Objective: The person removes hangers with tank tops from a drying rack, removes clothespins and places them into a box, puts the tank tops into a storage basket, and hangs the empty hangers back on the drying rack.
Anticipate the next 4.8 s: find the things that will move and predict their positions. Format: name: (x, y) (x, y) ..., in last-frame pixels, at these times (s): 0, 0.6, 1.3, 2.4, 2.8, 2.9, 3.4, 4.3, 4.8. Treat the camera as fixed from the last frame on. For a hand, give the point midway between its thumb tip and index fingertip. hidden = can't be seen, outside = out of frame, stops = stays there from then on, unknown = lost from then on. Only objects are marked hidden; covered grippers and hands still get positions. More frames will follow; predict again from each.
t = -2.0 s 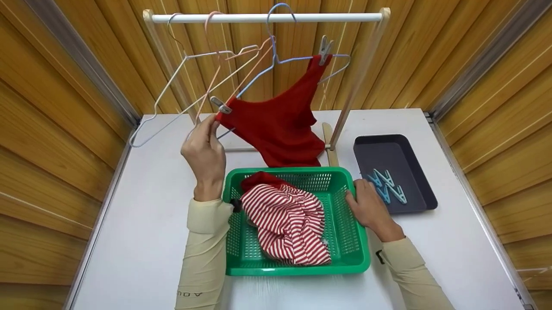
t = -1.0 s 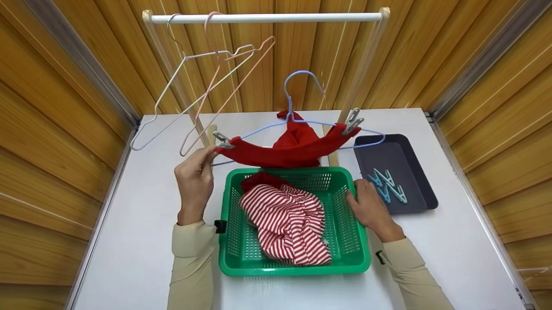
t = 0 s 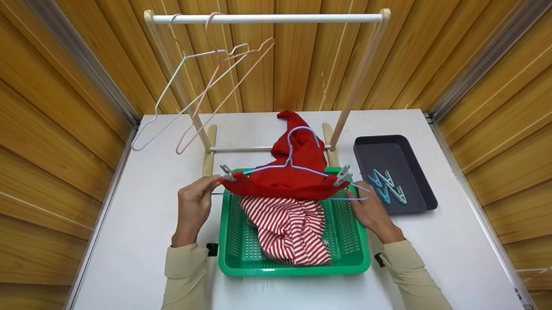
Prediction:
blue wire hanger: (290, 168) (291, 176) (292, 177) stops
gray clothespin: (227, 174) (230, 183) (232, 185) (235, 188) stops
left hand: (225, 182) (228, 189) (231, 191) (235, 193) stops
right hand: (353, 192) (355, 193) (365, 188) (369, 178) (355, 180) (351, 182) (347, 185) (350, 184) (354, 180)

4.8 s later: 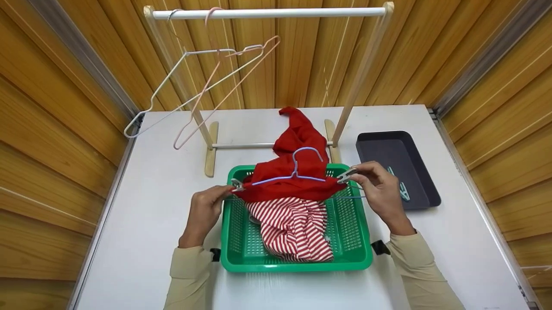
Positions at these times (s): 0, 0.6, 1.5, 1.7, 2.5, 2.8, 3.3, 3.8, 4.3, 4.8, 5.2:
gray clothespin: (347, 176) (369, 163) (395, 153) (402, 155) (422, 171) (422, 176) (416, 181) (411, 185) (410, 186) hidden hidden
right hand: (356, 177) (381, 164) (405, 154) (408, 155) (420, 172) (420, 178) (419, 183) (419, 186) (420, 188) (418, 177) (409, 164)

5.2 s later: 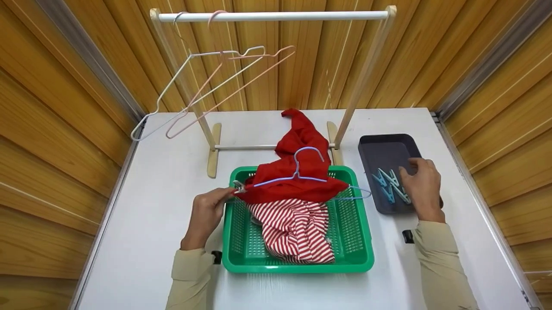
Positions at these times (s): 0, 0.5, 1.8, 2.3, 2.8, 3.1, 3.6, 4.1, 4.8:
blue wire hanger: (297, 178) (297, 178) (297, 178) (297, 164) (298, 174) stops
red tank top: (298, 170) (298, 169) (293, 166) (299, 157) (302, 163) stops
right hand: (411, 167) (390, 159) (306, 189) (279, 191) (258, 186) (249, 187) (241, 192) stops

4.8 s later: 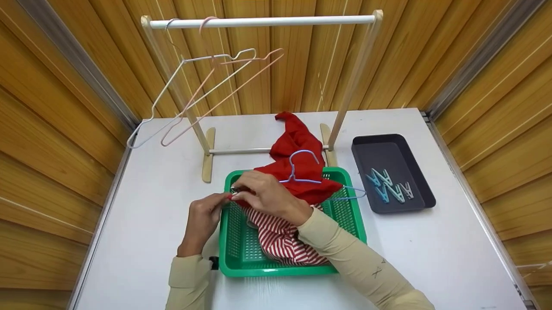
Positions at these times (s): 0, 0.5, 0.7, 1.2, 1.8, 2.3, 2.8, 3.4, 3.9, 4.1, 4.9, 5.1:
gray clothespin: (235, 193) (239, 191) (245, 189) (262, 189) (302, 180) (335, 168) (362, 158) (379, 157) (389, 159) (391, 161) (396, 169) (394, 172)
right hand: (237, 195) (242, 194) (247, 193) (263, 195) (303, 185) (336, 175) (363, 163) (384, 161) (395, 162) (398, 164) (403, 171) (402, 174)

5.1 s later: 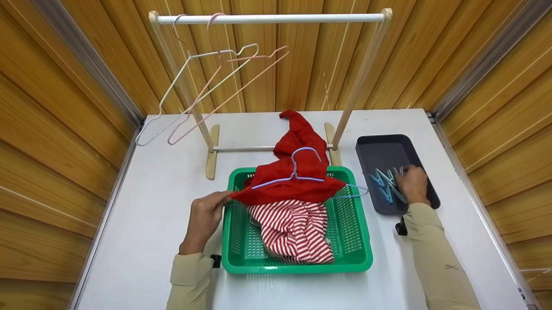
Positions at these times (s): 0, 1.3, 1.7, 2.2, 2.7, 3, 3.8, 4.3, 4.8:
blue wire hanger: (294, 178) (294, 179) (295, 179) (297, 180) (294, 182) (292, 182) (305, 177) (323, 168) (322, 170)
right hand: (406, 175) (367, 161) (334, 179) (330, 188) (329, 189) (327, 190) (339, 186) (357, 180) (354, 182)

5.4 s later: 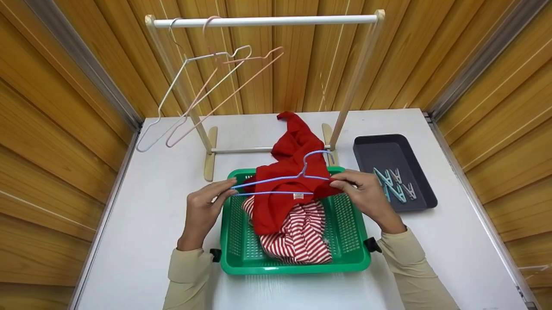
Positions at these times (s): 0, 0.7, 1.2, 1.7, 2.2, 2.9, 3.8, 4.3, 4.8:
blue wire hanger: (303, 177) (294, 177) (282, 174) (266, 167) (254, 149) (246, 116) (244, 88) (240, 81) (236, 72)
left hand: (238, 188) (242, 190) (231, 190) (215, 187) (209, 182) (209, 162) (213, 140) (210, 135) (207, 130)
right hand: (336, 185) (329, 185) (338, 181) (352, 178) (347, 184) (320, 189) (308, 170) (317, 153) (309, 183)

